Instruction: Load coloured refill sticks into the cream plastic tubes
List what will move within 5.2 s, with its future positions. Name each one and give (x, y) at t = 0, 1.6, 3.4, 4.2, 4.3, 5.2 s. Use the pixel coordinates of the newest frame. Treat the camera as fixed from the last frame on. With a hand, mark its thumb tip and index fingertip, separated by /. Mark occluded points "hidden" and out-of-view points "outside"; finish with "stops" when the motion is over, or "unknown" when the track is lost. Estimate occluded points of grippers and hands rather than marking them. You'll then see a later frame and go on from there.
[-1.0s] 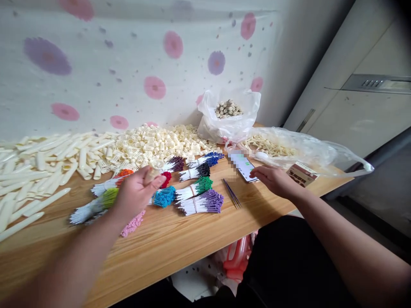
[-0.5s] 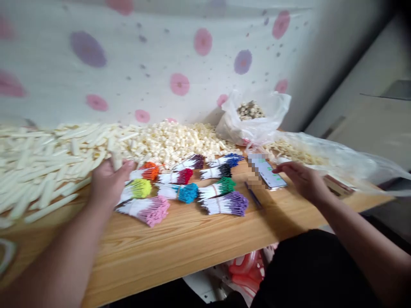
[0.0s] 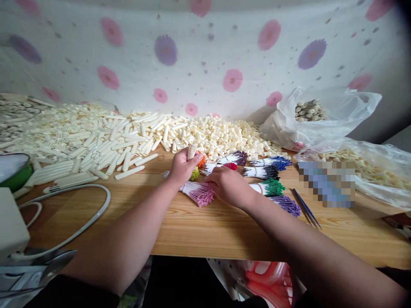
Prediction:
cream plastic tube: (191, 153) hidden (269, 191) (281, 192) (285, 193) (284, 188)
right hand: (209, 183)/(205, 186) (349, 193)/(336, 194) unknown

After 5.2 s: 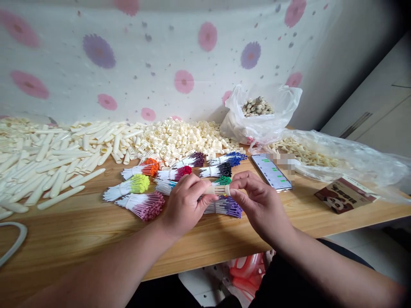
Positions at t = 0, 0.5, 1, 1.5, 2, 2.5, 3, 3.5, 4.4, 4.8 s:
cream plastic tube: (220, 190) (168, 168) (177, 158) (180, 161) (181, 159) (203, 186) (197, 188) (199, 196) (211, 193) (214, 190)
dark maroon-tipped refill stick: hidden hidden hidden hidden (198, 158) (204, 169) (219, 194) (233, 214) (218, 197) hidden
left hand: (217, 195)/(212, 187) (185, 166)/(182, 176) (182, 164)/(183, 165) (183, 166)/(184, 166) (182, 166)/(183, 166) (218, 198)/(214, 206) (218, 198)/(219, 201) (208, 191)/(210, 194) (209, 200)/(217, 188) (211, 196)/(212, 190)
right hand: (230, 188)/(228, 193) (215, 160)/(212, 162) (202, 159)/(199, 159) (196, 160)/(198, 160) (206, 153)/(207, 155) (226, 190)/(217, 182) (226, 192)/(225, 194) (267, 236)/(254, 237) (225, 197)/(224, 199) (226, 193)/(225, 196)

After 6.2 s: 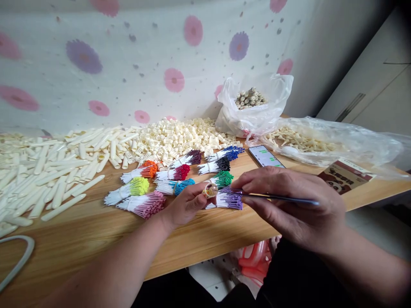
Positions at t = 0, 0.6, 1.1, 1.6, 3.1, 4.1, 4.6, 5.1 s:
cream plastic tube: (211, 191) (216, 190) (214, 189) (168, 160) (170, 161) (203, 184) (196, 185) (195, 190)
dark blue metal tweezers: (273, 198) (265, 197) (267, 192) (253, 184) hidden hidden hidden (247, 188)
red-tipped refill stick: hidden hidden hidden hidden hidden hidden (214, 186) (234, 192)
left hand: (207, 198)/(215, 206) (209, 192)/(220, 191) (207, 192)/(218, 194) (173, 166)/(170, 169) (171, 167)/(172, 169) (215, 193)/(212, 199) (216, 192)/(215, 198) (209, 185)/(210, 185)
right hand: (247, 201)/(240, 200) (242, 198)/(236, 198) (250, 193)/(245, 191) (247, 177)/(248, 177) (182, 173)/(184, 172) (223, 181)/(221, 183) (220, 183)/(217, 188) (279, 215)/(266, 201)

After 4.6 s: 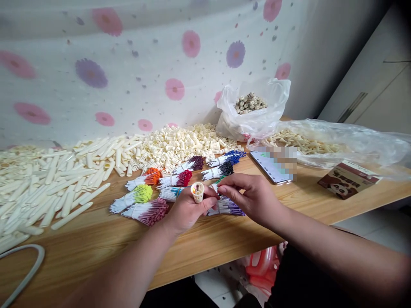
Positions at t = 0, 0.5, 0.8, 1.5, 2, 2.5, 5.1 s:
cream plastic tube: (198, 192) (197, 198) (199, 200) (202, 202) (207, 196) (211, 189) (171, 175)
red-tipped refill stick: (215, 193) (233, 201) (214, 210) (213, 212) (216, 201) hidden hidden
left hand: (218, 199)/(217, 205) (211, 192)/(212, 192) (210, 195)/(213, 192) (208, 194)/(212, 192) (215, 206)/(212, 188) (209, 196)/(213, 182) (184, 174)/(180, 183)
right hand: (221, 190)/(219, 195) (277, 224)/(263, 210) (239, 230)/(230, 228) (235, 237)/(227, 237) (226, 204)/(219, 205) (227, 191)/(220, 192) unknown

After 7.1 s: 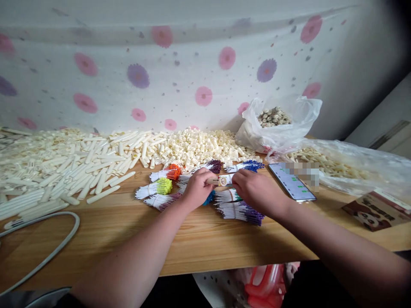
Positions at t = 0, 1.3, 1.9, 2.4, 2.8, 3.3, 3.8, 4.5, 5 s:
cream plastic tube: (222, 181) (220, 193) (225, 199) (235, 196) (239, 194) (238, 192) (232, 180) (243, 204) (248, 212)
turquoise-tipped refill stick: hidden (310, 205) (265, 209) (247, 199) hidden hidden hidden hidden hidden
left hand: (217, 183)/(217, 185) (230, 190)/(228, 194) (232, 197)/(230, 198) (237, 205)/(239, 190) (234, 198)/(236, 189) (233, 195)/(232, 185) (229, 185)/(225, 189) (245, 214)/(235, 216) (249, 220)/(234, 217)
right hand: (233, 185)/(234, 190) (333, 219)/(332, 216) (283, 227)/(275, 226) (256, 205)/(248, 204) (256, 198)/(254, 199) (255, 195)/(252, 196) (262, 188)/(256, 190) (256, 208)/(255, 210) (256, 204)/(255, 209)

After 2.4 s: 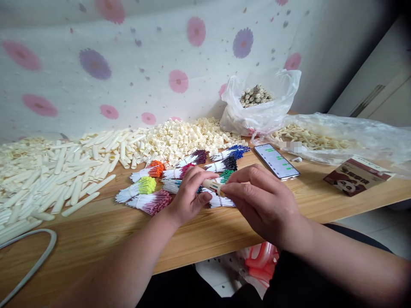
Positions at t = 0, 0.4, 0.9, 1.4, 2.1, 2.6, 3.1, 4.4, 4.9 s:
cream plastic tube: (214, 186) (218, 183) (217, 181) (211, 170) (226, 191) (231, 199) (243, 192) (225, 185) (229, 194)
purple-tipped refill stick: hidden hidden hidden hidden hidden hidden (246, 212) (312, 195) (261, 198)
left hand: (214, 196)/(220, 178) (211, 188)/(217, 178) (212, 185)/(212, 175) (207, 175)/(207, 179) (228, 202)/(219, 205) (232, 207)/(218, 206) (251, 205)/(240, 207) (235, 183)/(233, 184) (238, 190)/(235, 193)
right hand: (232, 193)/(222, 193) (232, 186)/(229, 186) (231, 182)/(228, 184) (241, 173)/(236, 176) (240, 193)/(241, 195) (241, 189)/(241, 194) (267, 196)/(267, 202) (348, 208)/(344, 214) (278, 208)/(268, 216)

